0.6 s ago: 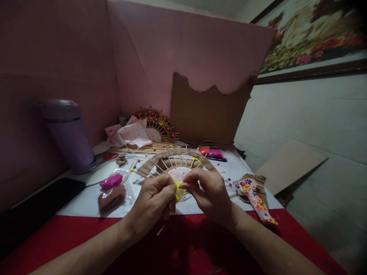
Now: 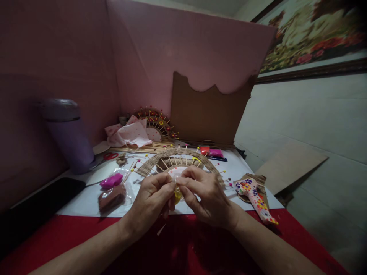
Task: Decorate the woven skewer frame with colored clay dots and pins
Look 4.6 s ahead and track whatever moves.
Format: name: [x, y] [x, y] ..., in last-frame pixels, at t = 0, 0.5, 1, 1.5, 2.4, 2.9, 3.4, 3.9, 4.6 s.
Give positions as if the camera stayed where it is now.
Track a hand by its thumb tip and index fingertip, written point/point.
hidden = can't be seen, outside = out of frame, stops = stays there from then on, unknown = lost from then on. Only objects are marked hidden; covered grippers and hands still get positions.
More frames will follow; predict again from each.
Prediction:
yellow clay in clear plastic bag: [178, 193] [176, 187] [174, 181] [169, 186] [172, 191] [172, 191] [173, 195] [173, 198] [177, 196]
left hand: [177, 183]/[173, 199] [175, 181]/[173, 196] [184, 193]/[179, 175] [182, 188]/[179, 181] [181, 178]/[183, 179] [177, 177]/[176, 180] [179, 178]/[174, 181] [179, 180]/[174, 183] [180, 177]/[173, 182]
right hand: [183, 188]/[175, 186] [184, 190]/[175, 186] [184, 187]/[190, 187] [182, 186]/[175, 176] [185, 172]/[186, 173] [181, 178]/[185, 182] [179, 179]/[184, 184] [178, 182]/[183, 185] [181, 180]/[186, 183]

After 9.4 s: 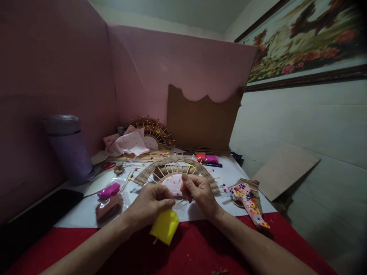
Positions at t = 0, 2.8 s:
purple tumbler: [72, 157] [74, 149]
purple tumbler lid: [62, 125] [59, 116]
left hand: [177, 203]/[173, 207] [81, 127]/[39, 112]
right hand: [183, 175]/[183, 194] [180, 191]/[181, 201]

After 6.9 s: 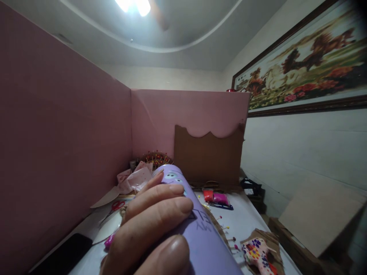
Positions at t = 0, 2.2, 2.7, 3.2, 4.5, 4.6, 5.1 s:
purple tumbler lid: hidden [142, 203] [144, 194] [98, 164] [94, 173] stops

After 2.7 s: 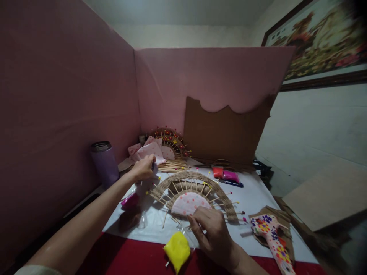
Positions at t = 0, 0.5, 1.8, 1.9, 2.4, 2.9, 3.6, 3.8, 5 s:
purple tumbler lid: [153, 166] [102, 133] [100, 143] stops
left hand: [152, 172]/[156, 162] [115, 135]/[93, 123] [162, 164]/[163, 167] [183, 177]/[184, 183] [198, 196]/[197, 201] [197, 204]/[201, 202] [197, 205]/[199, 203] [197, 202]/[196, 203] [197, 200]/[197, 206]
right hand: [192, 219]/[194, 230] [191, 219]/[194, 232] [215, 197]/[209, 206] [207, 198]/[207, 207] [202, 201]/[201, 200] [198, 206]/[198, 210] [196, 207]/[196, 209] [196, 205]/[201, 206] [198, 200]/[197, 197]

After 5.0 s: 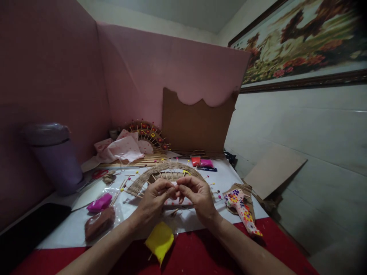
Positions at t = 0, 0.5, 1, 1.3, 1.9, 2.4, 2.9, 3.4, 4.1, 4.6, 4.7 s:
left hand: [178, 187]/[179, 194] [177, 193]/[178, 195] [177, 195]/[177, 198] [179, 190]/[177, 194] [178, 190]/[175, 192] [179, 196]/[173, 199] [180, 193]/[177, 194] [181, 195]/[175, 198] [174, 184]/[176, 186] [158, 172]/[161, 183] [159, 174]/[163, 183]
right hand: [179, 186]/[178, 184] [173, 192]/[179, 189] [173, 197]/[178, 194] [179, 188]/[183, 190] [178, 187]/[178, 187] [175, 194]/[182, 193] [178, 187]/[177, 188] [173, 194]/[177, 191] [179, 188]/[180, 190] [189, 176]/[187, 182] [189, 177]/[188, 186]

